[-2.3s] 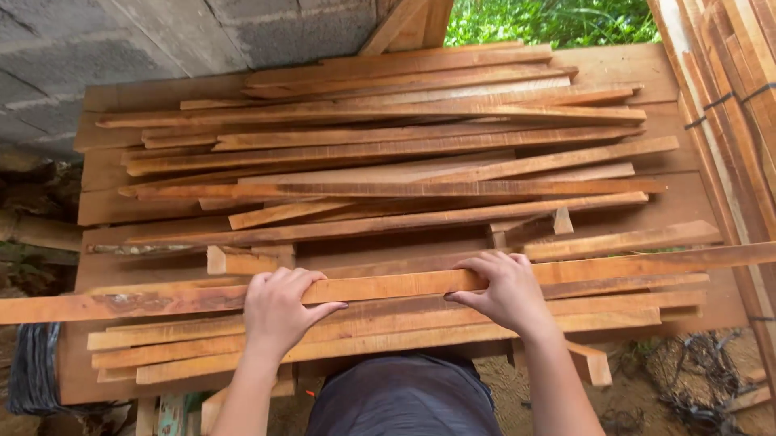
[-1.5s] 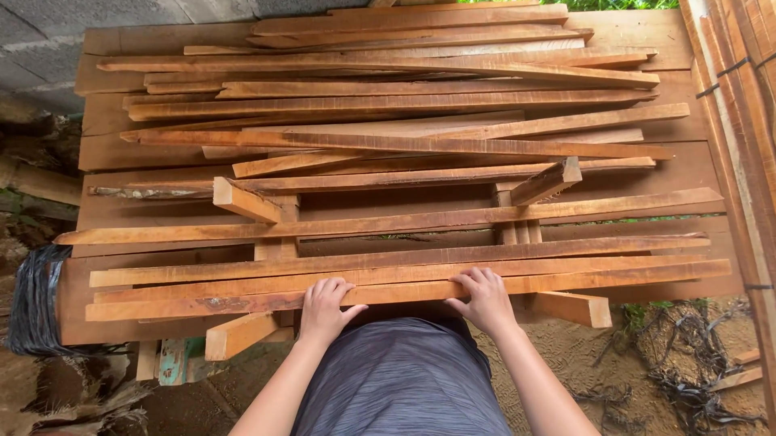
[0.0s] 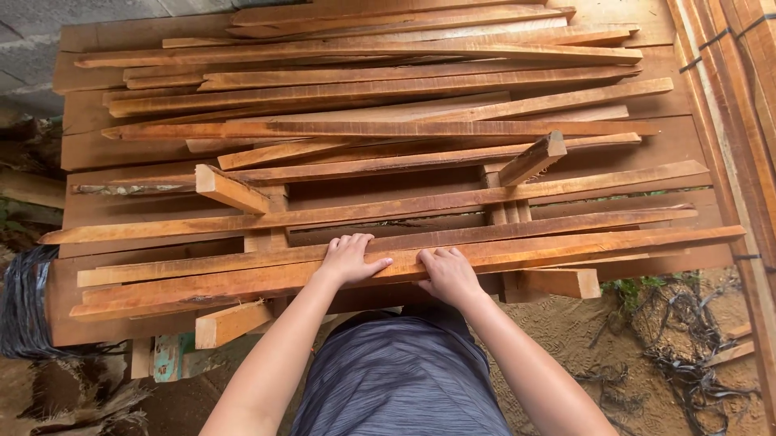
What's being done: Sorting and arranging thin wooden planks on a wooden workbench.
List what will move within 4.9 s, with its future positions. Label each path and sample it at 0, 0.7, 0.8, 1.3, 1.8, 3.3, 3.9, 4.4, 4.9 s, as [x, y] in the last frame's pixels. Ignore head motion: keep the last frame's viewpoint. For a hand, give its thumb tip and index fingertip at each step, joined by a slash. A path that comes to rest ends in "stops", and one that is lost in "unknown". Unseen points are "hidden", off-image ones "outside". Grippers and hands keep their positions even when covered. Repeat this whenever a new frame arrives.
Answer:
orange wooden plank with dark patch: [410, 266] [400, 275] [398, 276] [395, 259] [390, 271] [394, 275] [390, 275] [386, 254] [388, 269]
left hand: [387, 261]/[370, 238] [389, 262]/[371, 239] [388, 264]/[371, 239] [373, 283]/[371, 256] [362, 291]/[361, 267] [361, 294]/[361, 271] [362, 291]/[360, 267] [362, 275]/[357, 253] [355, 289]/[355, 267]
right hand: [423, 283]/[424, 263] [414, 288]/[413, 263] [412, 287]/[411, 264] [408, 269]/[411, 257] [399, 279]/[402, 260] [406, 284]/[405, 263] [409, 284]/[408, 262] [398, 263]/[400, 246] [402, 279]/[397, 260]

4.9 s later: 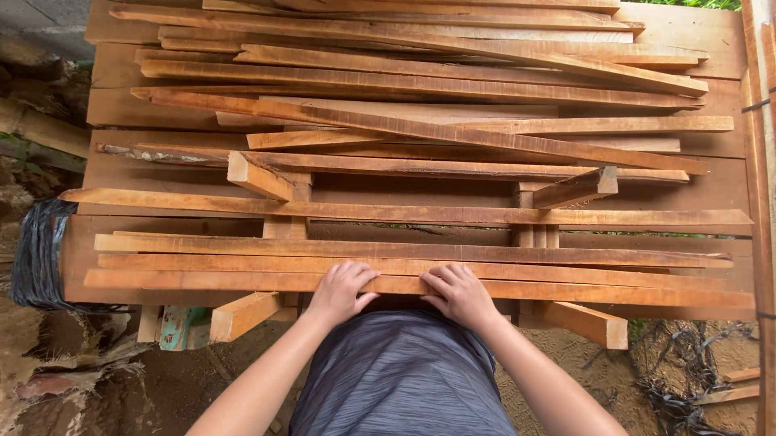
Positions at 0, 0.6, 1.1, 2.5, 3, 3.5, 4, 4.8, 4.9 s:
brown wooden plank with dark middle: [418, 130] [418, 130] [418, 130] [418, 130] [428, 135] [412, 261] [418, 279] stops
left hand: [373, 296]/[376, 274] [376, 297]/[376, 274] [389, 297]/[388, 279] [395, 146]/[384, 113] [368, 146]/[376, 119] [371, 275]/[359, 253] [376, 280]/[369, 268] [383, 296]/[371, 269] [383, 296]/[370, 269]
right hand: [424, 295]/[422, 275] [418, 297]/[423, 275] [402, 258]/[424, 249] [439, 157]/[452, 120] [476, 156]/[478, 129] [443, 273]/[457, 255] [434, 281]/[441, 270] stops

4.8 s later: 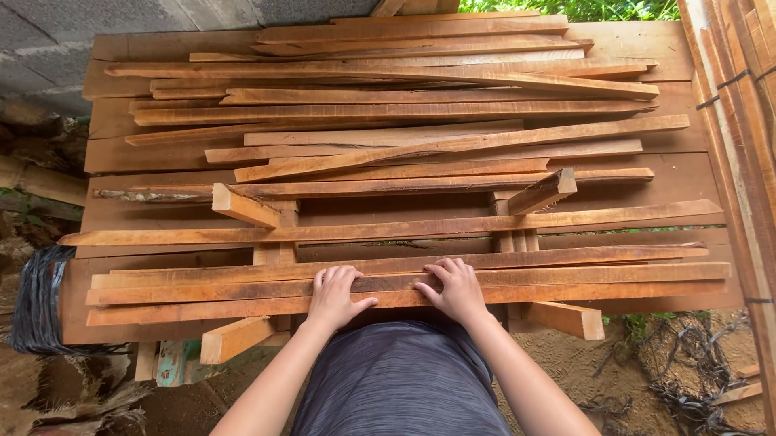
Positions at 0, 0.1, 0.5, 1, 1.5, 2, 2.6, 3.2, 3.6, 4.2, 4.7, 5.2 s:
left hand: [373, 302]/[360, 277] [373, 303]/[360, 278] [373, 302]/[358, 278] [374, 303]/[360, 276] [376, 307]/[369, 261] [394, 306]/[377, 258] [396, 272]/[377, 260] [387, 269]/[376, 257] [382, 271]/[377, 258] [386, 266]/[375, 258] [387, 266]/[373, 259] [378, 254]/[377, 234]
right hand: [420, 286]/[427, 269] [417, 287]/[427, 273] [414, 287]/[426, 273] [411, 291]/[415, 269] [409, 295]/[413, 274] [404, 289]/[413, 274] [408, 290]/[415, 270] [399, 285]/[400, 272] [397, 281]/[402, 263] [390, 284]/[417, 261] [388, 279]/[413, 261] [406, 247]/[409, 233]

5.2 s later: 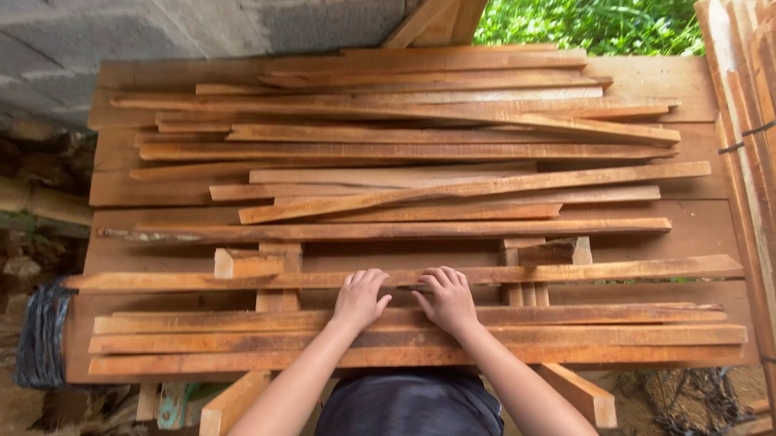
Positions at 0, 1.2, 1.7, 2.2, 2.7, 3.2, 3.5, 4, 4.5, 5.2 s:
long wooden plank with pointed ends: [404, 277] [405, 317] [401, 316] [398, 315] [400, 315] [399, 312] [406, 309] [403, 312] [395, 311] [401, 311]
left hand: [386, 300]/[386, 277] [376, 332]/[373, 307] [378, 339]/[372, 307] [390, 332]/[374, 304] [395, 337]/[377, 298] [374, 359]/[384, 304] [373, 358]/[389, 305] [381, 357]/[389, 308] [394, 332]/[384, 298] [396, 335]/[388, 299]
right hand: [416, 295]/[419, 281] [422, 323]/[429, 308] [418, 326]/[429, 309] [402, 330]/[431, 313] [400, 336]/[429, 310] [399, 336]/[423, 311] [390, 319]/[421, 307] [393, 325]/[420, 322] [411, 322]/[418, 302] [418, 323]/[421, 305]

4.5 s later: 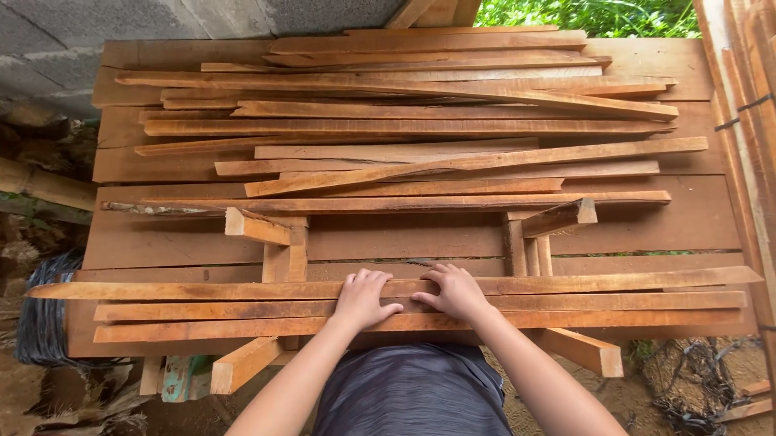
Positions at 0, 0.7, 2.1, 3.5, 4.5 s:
left hand: [399, 309]/[390, 277] [401, 312]/[393, 278] [399, 307]/[393, 283] [405, 310]/[395, 282] [405, 335]/[391, 283]
right hand: [416, 297]/[423, 280] [422, 300]/[426, 283] [411, 295]/[415, 276] [411, 300]/[417, 284] [392, 282]/[419, 289]

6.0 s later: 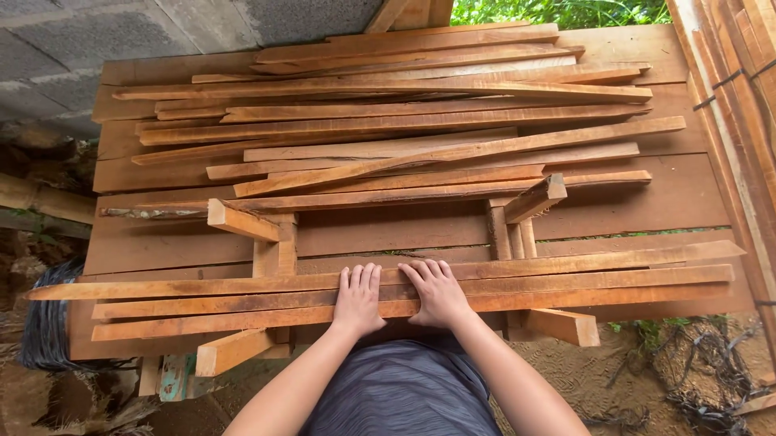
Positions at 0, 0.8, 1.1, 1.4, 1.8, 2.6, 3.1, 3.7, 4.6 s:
orange wooden plank with dark patch: [412, 308] [408, 310] [396, 308] [396, 312] [389, 282] [391, 266] [394, 259] [420, 259] [436, 261]
brown wooden plank with dark middle: [412, 292] [408, 295] [397, 293] [396, 298] [390, 268] [392, 251] [393, 245] [417, 244] [429, 246]
long wooden plank with pointed ends: [395, 276] [391, 277] [379, 275] [378, 278] [371, 251] [373, 236] [378, 231] [405, 229] [418, 229]
left hand: [376, 321]/[376, 268] [315, 318]/[316, 342] [291, 292]/[312, 291] [293, 296]/[310, 293] [285, 266]/[306, 265] [380, 282]/[369, 259] [388, 263]/[370, 225] [434, 264]/[406, 229] [494, 257]/[454, 226]
right hand: [413, 323]/[403, 265] [501, 292]/[484, 304] [496, 279]/[478, 277] [506, 281]/[487, 285] [492, 247]/[478, 261] [413, 272]/[418, 264] [403, 257]/[416, 227] [485, 253]/[483, 222] [614, 258]/[634, 222]

